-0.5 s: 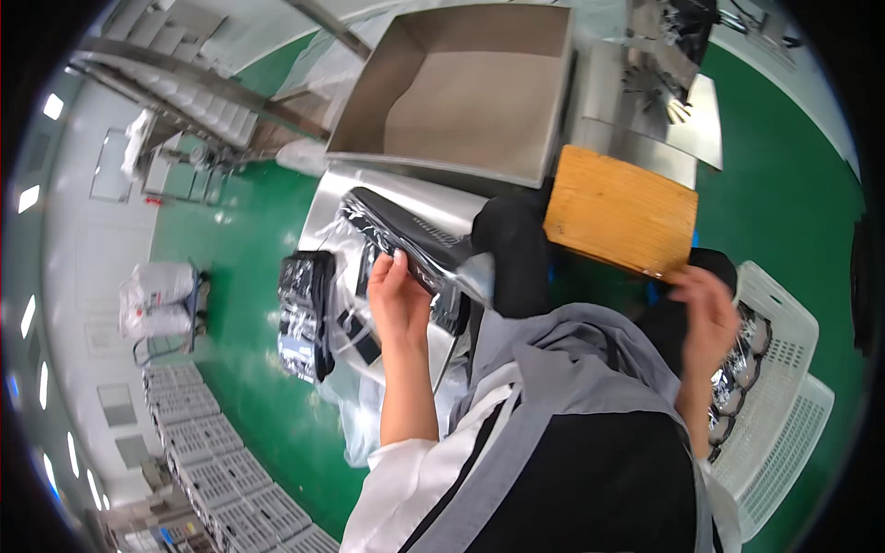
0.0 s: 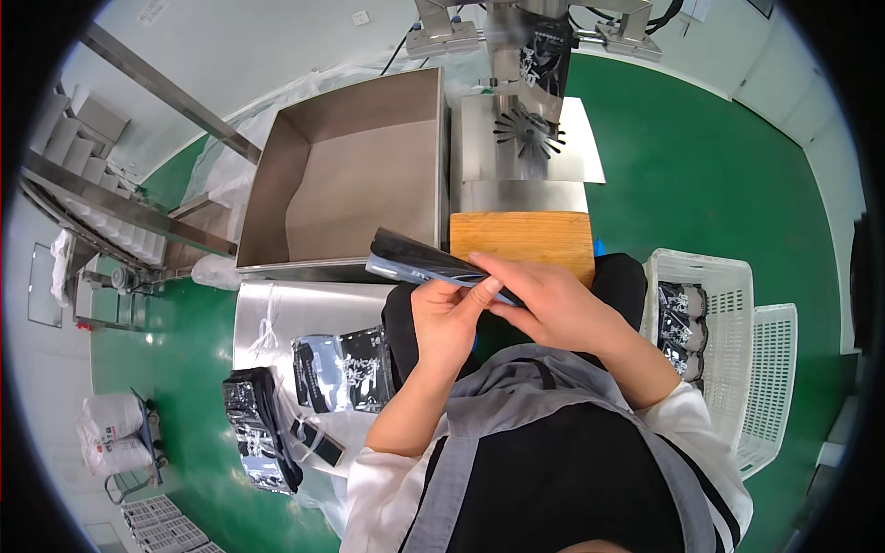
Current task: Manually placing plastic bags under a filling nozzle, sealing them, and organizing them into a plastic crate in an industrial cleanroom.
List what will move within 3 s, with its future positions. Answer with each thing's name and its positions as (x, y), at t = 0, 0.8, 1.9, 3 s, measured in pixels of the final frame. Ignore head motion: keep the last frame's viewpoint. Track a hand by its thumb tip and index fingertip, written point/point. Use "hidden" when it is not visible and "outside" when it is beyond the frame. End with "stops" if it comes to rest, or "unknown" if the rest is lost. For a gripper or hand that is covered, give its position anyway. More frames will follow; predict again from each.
black printed plastic bag: (442, 267) (478, 250) (560, 252) (554, 188)
left hand: (489, 278)/(493, 277) (518, 264)/(522, 277) (601, 350)/(598, 347) (491, 137)/(501, 151)
right hand: (499, 315)/(476, 260) (529, 272)/(528, 267) (497, 238)/(515, 201) (649, 248)/(626, 226)

